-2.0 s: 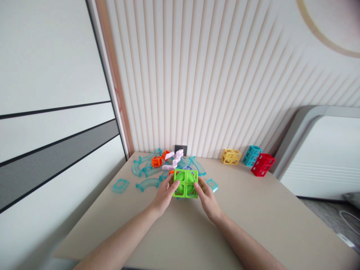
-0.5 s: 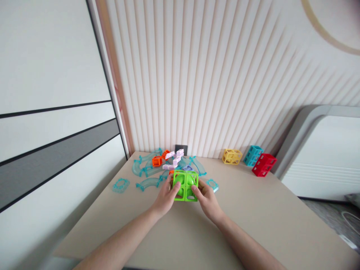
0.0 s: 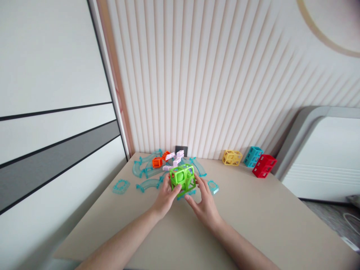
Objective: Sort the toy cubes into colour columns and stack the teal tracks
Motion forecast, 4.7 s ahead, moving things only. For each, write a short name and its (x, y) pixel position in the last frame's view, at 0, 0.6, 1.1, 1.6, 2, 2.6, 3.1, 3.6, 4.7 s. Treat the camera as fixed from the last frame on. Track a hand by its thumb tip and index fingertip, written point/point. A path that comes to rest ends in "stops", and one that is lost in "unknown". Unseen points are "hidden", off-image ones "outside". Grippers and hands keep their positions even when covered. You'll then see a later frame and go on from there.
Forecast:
green cube block: (183, 180) (194, 180) (191, 178) (236, 162) (238, 167) stops
left hand: (180, 183)/(177, 171) (187, 193)/(190, 179) (182, 185)/(186, 177) (182, 186)/(185, 179) (182, 186)/(185, 181) (182, 192)/(189, 190) (172, 181)/(177, 177) (172, 182)/(175, 173) (172, 180)/(173, 173)
right hand: (187, 194)/(194, 174) (189, 193)/(200, 172) (190, 192)/(198, 173) (228, 167)/(245, 163) (230, 170)/(244, 167) (230, 171)/(244, 167) (208, 177)/(207, 171) (188, 202)/(183, 194) (187, 200)/(181, 194)

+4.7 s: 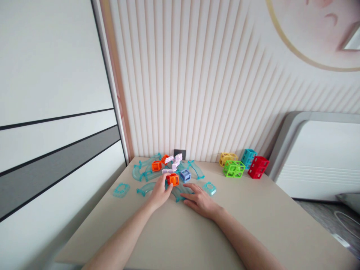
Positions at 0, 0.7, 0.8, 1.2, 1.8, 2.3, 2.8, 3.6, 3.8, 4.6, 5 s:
orange cube: (173, 179) (178, 184) (180, 186) (185, 191) stops
orange cube: (157, 166) (157, 166) (157, 166) (157, 166) (158, 166) (157, 165) (156, 163) (155, 159) (156, 158) (155, 165) (155, 166)
orange cube: (165, 159) (165, 159) (165, 159) (165, 159) (165, 159) (165, 159) (163, 160) (163, 158) (164, 158) (165, 170) (166, 169)
left hand: (171, 183)/(172, 177) (176, 185)/(176, 178) (178, 187)/(177, 180) (181, 194)/(182, 185) (161, 167)/(157, 161) (159, 168)/(159, 163) (159, 165)/(157, 159) (159, 162)/(156, 157) (158, 162)/(156, 157) (155, 167)/(156, 160) (154, 169)/(156, 160)
right hand: (185, 203)/(180, 197) (185, 203)/(181, 197) (185, 202)/(181, 194) (187, 203)/(184, 188) (188, 202)/(187, 190) stops

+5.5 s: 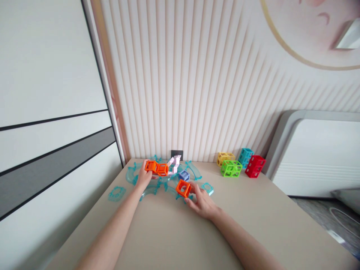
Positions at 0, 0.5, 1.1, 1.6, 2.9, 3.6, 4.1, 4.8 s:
orange cube: (183, 188) (187, 184) (186, 183) (190, 179) (194, 180) (192, 180) stops
orange cube: (151, 167) (150, 167) (149, 166) (148, 167) (165, 183) (164, 182) (164, 182) (167, 184)
orange cube: (163, 170) (163, 171) (162, 167) (161, 167) (179, 180) (177, 177) (177, 176) (176, 173)
left hand: (152, 171)/(151, 162) (154, 170)/(153, 163) (154, 165)/(155, 165) (152, 163)/(155, 163) (169, 177)/(171, 178) (168, 176)/(169, 177) (170, 178)/(170, 177) (171, 180)/(169, 178)
right hand: (187, 199)/(186, 185) (188, 193)/(189, 181) (189, 192)/(189, 181) (191, 189)/(193, 178) (194, 189)/(196, 177) (193, 189)/(195, 179) (192, 190)/(195, 179) (192, 189)/(190, 181)

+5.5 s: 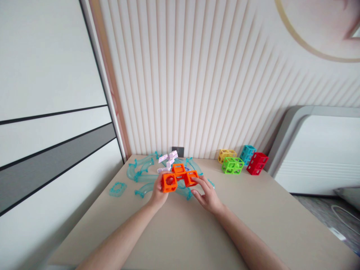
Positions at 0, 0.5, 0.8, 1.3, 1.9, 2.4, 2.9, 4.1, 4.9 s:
orange cube: (191, 178) (194, 180) (192, 181) (191, 185) (192, 184) (193, 189) (197, 184) stops
orange cube: (169, 182) (169, 183) (166, 183) (164, 180) (163, 178) (164, 183) (161, 181) (167, 185) (170, 190)
orange cube: (179, 171) (180, 173) (179, 177) (179, 179) (177, 180) (180, 184) (177, 180) (184, 180) (185, 181)
left hand: (174, 181)/(171, 177) (174, 180)/(174, 178) (168, 175)/(178, 178) (166, 173)/(174, 178) (165, 171)/(171, 176) (171, 179)/(174, 181) (166, 175)/(168, 180) (170, 177)/(178, 180) (177, 182)/(179, 179)
right hand: (193, 190)/(192, 179) (196, 186)/(196, 178) (195, 188)/(195, 181) (192, 192)/(187, 184) (193, 194)/(184, 193) (191, 199)/(184, 193) (199, 190)/(193, 181) (197, 190)/(190, 180) (191, 186)/(193, 168)

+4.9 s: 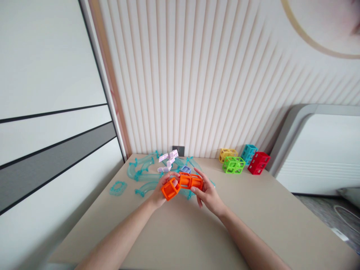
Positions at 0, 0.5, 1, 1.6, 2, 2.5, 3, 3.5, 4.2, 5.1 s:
orange cube: (196, 182) (196, 184) (197, 183) (202, 179) (199, 181) (199, 183) (197, 185) (197, 186) (196, 177) (186, 162)
orange cube: (170, 189) (171, 193) (174, 198) (172, 184) (173, 186) (173, 188) (173, 193) (175, 196) (174, 190) (184, 186)
orange cube: (185, 181) (185, 186) (185, 185) (190, 179) (187, 182) (187, 184) (185, 189) (186, 191) (186, 184) (185, 174)
left hand: (177, 181)/(179, 178) (180, 186)/(182, 184) (181, 191)/(185, 185) (177, 184)/(174, 172) (178, 184)/(176, 174) (177, 182)/(177, 180) (179, 189)/(183, 181) (180, 188)/(185, 181) (183, 187)/(183, 174) (186, 192)/(183, 169)
right hand: (192, 186)/(194, 167) (190, 187)/(191, 169) (192, 185)/(191, 171) (197, 180)/(198, 176) (194, 184)/(196, 179) (194, 184)/(195, 180) (191, 186)/(193, 183) (193, 186)/(191, 181) (198, 181)/(199, 169) (191, 190)/(189, 173)

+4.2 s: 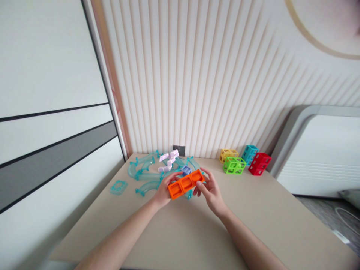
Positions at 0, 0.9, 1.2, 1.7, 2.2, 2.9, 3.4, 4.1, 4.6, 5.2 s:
orange cube: (197, 178) (187, 162) (189, 163) (188, 164) (187, 163) (196, 164) (250, 155) (278, 172) (279, 172) (280, 172)
orange cube: (175, 190) (185, 186) (188, 188) (189, 191) (187, 190) (188, 184) (238, 166) (268, 183) stops
orange cube: (186, 184) (186, 174) (188, 176) (188, 178) (187, 178) (192, 174) (244, 161) (272, 178) stops
left hand: (184, 187)/(183, 174) (186, 192)/(183, 169) (185, 194)/(184, 174) (185, 187)/(180, 170) (183, 184)/(181, 169) (183, 186)/(188, 175) (187, 197)/(193, 198) stops
right hand: (198, 181)/(200, 170) (192, 190)/(190, 173) (190, 192)/(192, 174) (195, 184)/(196, 172) (192, 185)/(192, 172) (190, 189)/(194, 175) (237, 170)/(247, 162) (265, 185)/(276, 180) (266, 185)/(277, 181) (272, 187)/(271, 186)

